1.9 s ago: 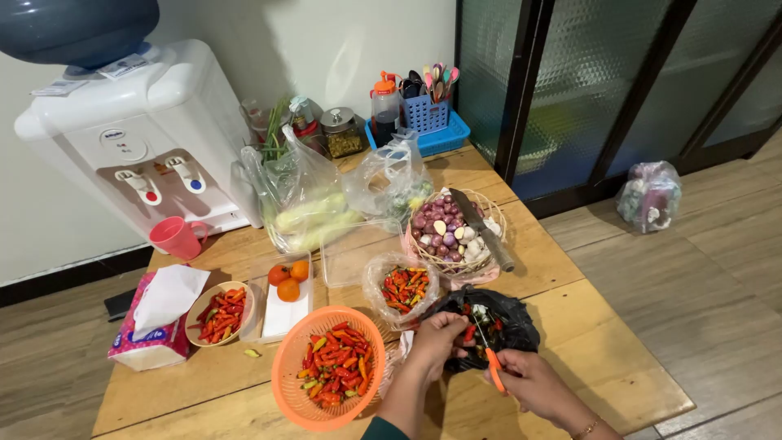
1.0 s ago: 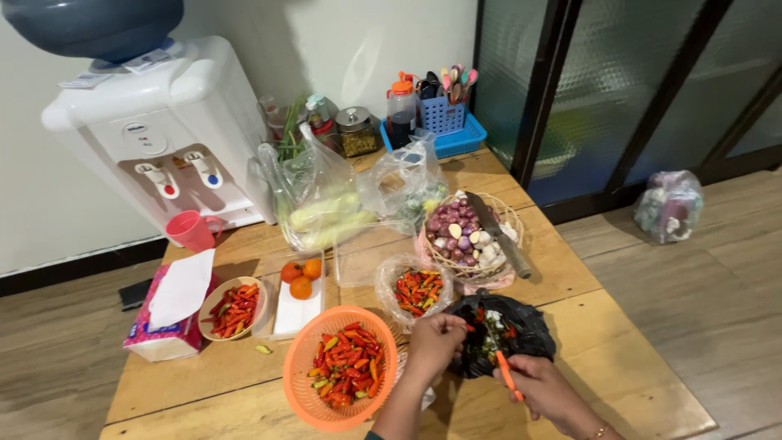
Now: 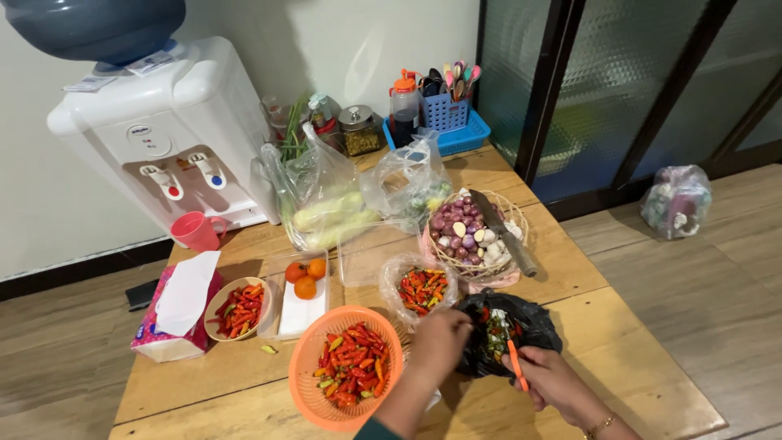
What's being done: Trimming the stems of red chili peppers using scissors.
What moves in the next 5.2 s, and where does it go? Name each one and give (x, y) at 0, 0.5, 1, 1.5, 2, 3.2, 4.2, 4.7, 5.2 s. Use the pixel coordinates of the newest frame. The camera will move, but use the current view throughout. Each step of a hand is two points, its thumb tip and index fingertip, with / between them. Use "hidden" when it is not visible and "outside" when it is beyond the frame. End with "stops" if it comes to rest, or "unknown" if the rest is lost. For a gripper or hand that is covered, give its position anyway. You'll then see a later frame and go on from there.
orange-handled scissors: (513, 356) (516, 356) (518, 355) (514, 356) (502, 363) (504, 356) (497, 336) (498, 360) (499, 359)
red chili pepper: hidden hidden hidden (482, 305) (477, 321) hidden hidden hidden hidden
left hand: (468, 325)/(466, 319) (473, 316)/(473, 314) (481, 310)/(483, 310) (479, 313)/(475, 307) (481, 328)/(480, 324) (385, 330)/(377, 332) (407, 304)/(408, 292) (483, 330)/(486, 323) (488, 334)/(488, 333)
right hand: (507, 360)/(510, 371) (510, 362)/(512, 374) (512, 360)/(516, 373) (512, 363)/(512, 376) (495, 376)/(499, 382) (499, 361)/(497, 372) (489, 344)/(492, 357) (491, 376)/(497, 380) (494, 370)/(494, 377)

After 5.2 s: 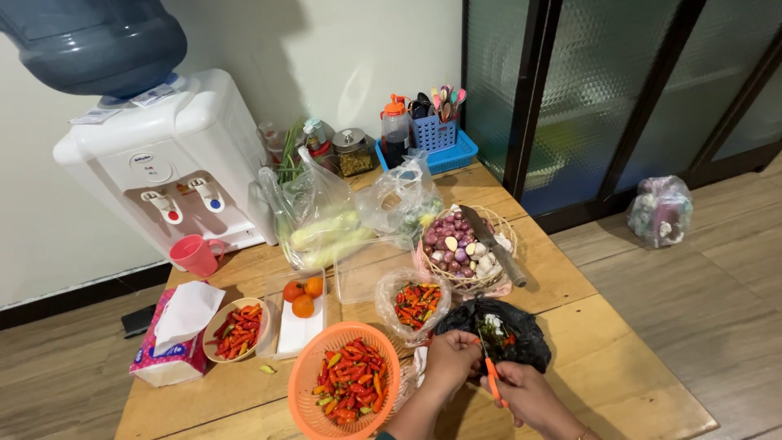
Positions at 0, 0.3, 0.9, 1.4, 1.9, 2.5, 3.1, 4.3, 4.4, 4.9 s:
orange-handled scissors: (490, 369) (498, 366) (493, 366) (494, 363) (497, 362) (497, 363) (491, 367) (508, 363) (510, 361) (501, 361)
red chili pepper: (473, 345) (428, 327) hidden hidden hidden hidden hidden hidden hidden hidden
red chili pepper: hidden hidden hidden hidden hidden hidden (470, 315) (438, 332) (400, 337) hidden
left hand: (478, 345)/(478, 344) (432, 330)/(432, 326) (352, 357)/(346, 367) (406, 316)/(403, 311) (412, 308)/(412, 307) (410, 310)/(409, 307) (469, 319)/(470, 315) (437, 334)/(437, 332) (401, 340)/(397, 336) (418, 306)/(418, 301)
right hand: (485, 380)/(486, 388) (496, 372)/(493, 377) (487, 372)/(491, 379) (489, 371)/(492, 379) (494, 372)/(493, 378) (492, 374)/(494, 382) (486, 381)/(491, 387) (505, 362)/(501, 376) (506, 362)/(503, 375) (495, 367)/(499, 377)

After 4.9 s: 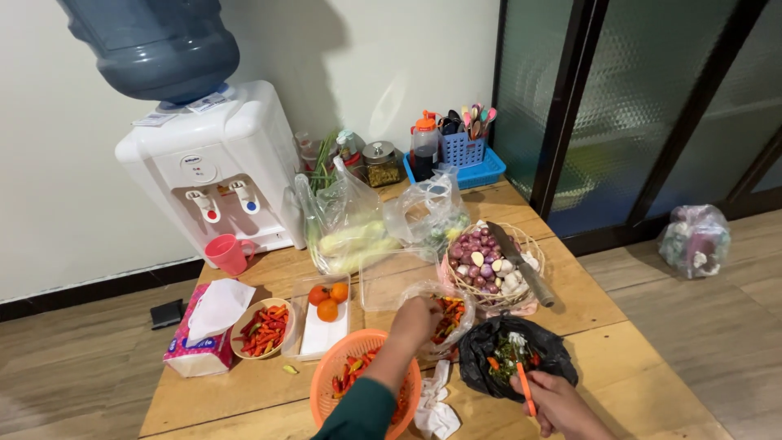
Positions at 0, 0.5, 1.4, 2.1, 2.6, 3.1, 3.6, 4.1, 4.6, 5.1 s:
yellow-orange chili pepper: hidden hidden (496, 344) (499, 336) (491, 332) (493, 353) (497, 355) (487, 353) (396, 361) (396, 361)
left hand: (439, 314)/(440, 310) (445, 305)/(449, 297) (490, 345)/(494, 345) (484, 340)/(488, 338) (496, 338)/(494, 342) (507, 359)/(503, 354) (508, 360)/(503, 357) (499, 358)/(496, 356) (371, 356)/(375, 354) (464, 334)/(465, 336)
right hand: (516, 381)/(518, 392) (519, 382)/(520, 392) (510, 396)/(508, 396) (528, 371)/(516, 385) (515, 392)/(516, 393) (516, 396)/(520, 396) (515, 390)/(521, 399) (521, 389)/(525, 399) (518, 386)/(519, 391) (506, 400)/(504, 398)

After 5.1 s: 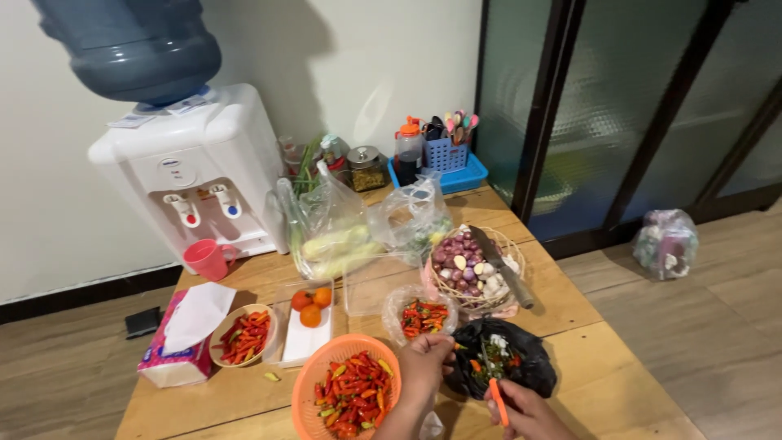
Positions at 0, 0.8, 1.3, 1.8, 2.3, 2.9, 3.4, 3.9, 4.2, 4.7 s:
small orange-red chili pepper: (456, 347) (483, 358) hidden hidden hidden hidden hidden hidden hidden hidden
red chili pepper: hidden hidden hidden hidden hidden hidden hidden hidden (427, 316) (483, 348)
left hand: (448, 340)/(449, 341) (480, 350)/(478, 356) (423, 341)/(425, 342) (410, 325)/(404, 318) (417, 327)/(412, 322) (448, 339)/(451, 333) (413, 317)/(415, 312) (420, 327)/(415, 314) (427, 317)/(424, 310) (482, 353)/(486, 345)
right hand: (490, 405)/(488, 403) (491, 395)/(489, 398) (501, 390)/(497, 391) (497, 385)/(496, 392) (497, 387)/(498, 390) (492, 391)/(493, 393) (497, 388)/(498, 392) (494, 391)/(497, 394) (492, 397)/(494, 397) (496, 398)/(498, 399)

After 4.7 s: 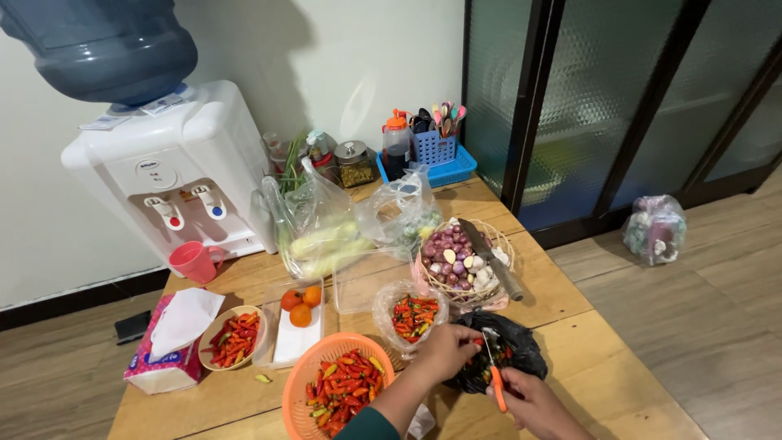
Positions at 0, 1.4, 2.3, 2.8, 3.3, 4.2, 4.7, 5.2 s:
red chili pepper: hidden hidden hidden (477, 335) (488, 348) hidden hidden hidden
left hand: (475, 348)/(479, 339) (400, 312)/(405, 306) (416, 311)/(413, 308) (481, 350)/(474, 338) (494, 362)/(484, 350) (374, 359)/(362, 360) (400, 336)/(395, 320) (403, 330)/(401, 326)
right hand: (490, 393)/(493, 394) (494, 384)/(496, 390) (493, 388)/(497, 394) (498, 396)/(500, 398) (499, 389)/(502, 397) (503, 381)/(503, 388) (506, 390)/(503, 392) (498, 395)/(501, 400)

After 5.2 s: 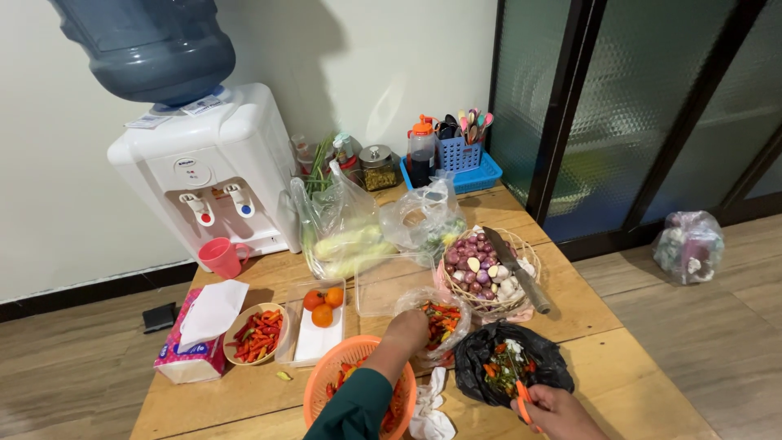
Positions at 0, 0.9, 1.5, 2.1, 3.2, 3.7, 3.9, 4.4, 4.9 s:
orange-handled scissors: (522, 394) (515, 389) (523, 393) (521, 389) (515, 394) (508, 394) (505, 389) (510, 389) (511, 387)
red chili pepper: hidden hidden hidden hidden hidden (444, 314) (481, 349) (491, 351) (467, 359)
left hand: (421, 333)/(419, 330) (493, 357)/(496, 354) (404, 359)/(401, 357) (420, 332)/(422, 327) (423, 324)/(419, 314) (445, 322)/(443, 317) (476, 356)/(476, 349) (494, 359)/(494, 364) (473, 342)/(479, 353)
right hand: (517, 406)/(519, 411) (511, 404)/(509, 403) (520, 397)/(518, 403) (513, 400)/(515, 405) (512, 405)/(511, 408) (506, 414)/(507, 408) (502, 408)/(501, 397) (507, 410)/(506, 400) (507, 406)/(509, 396)

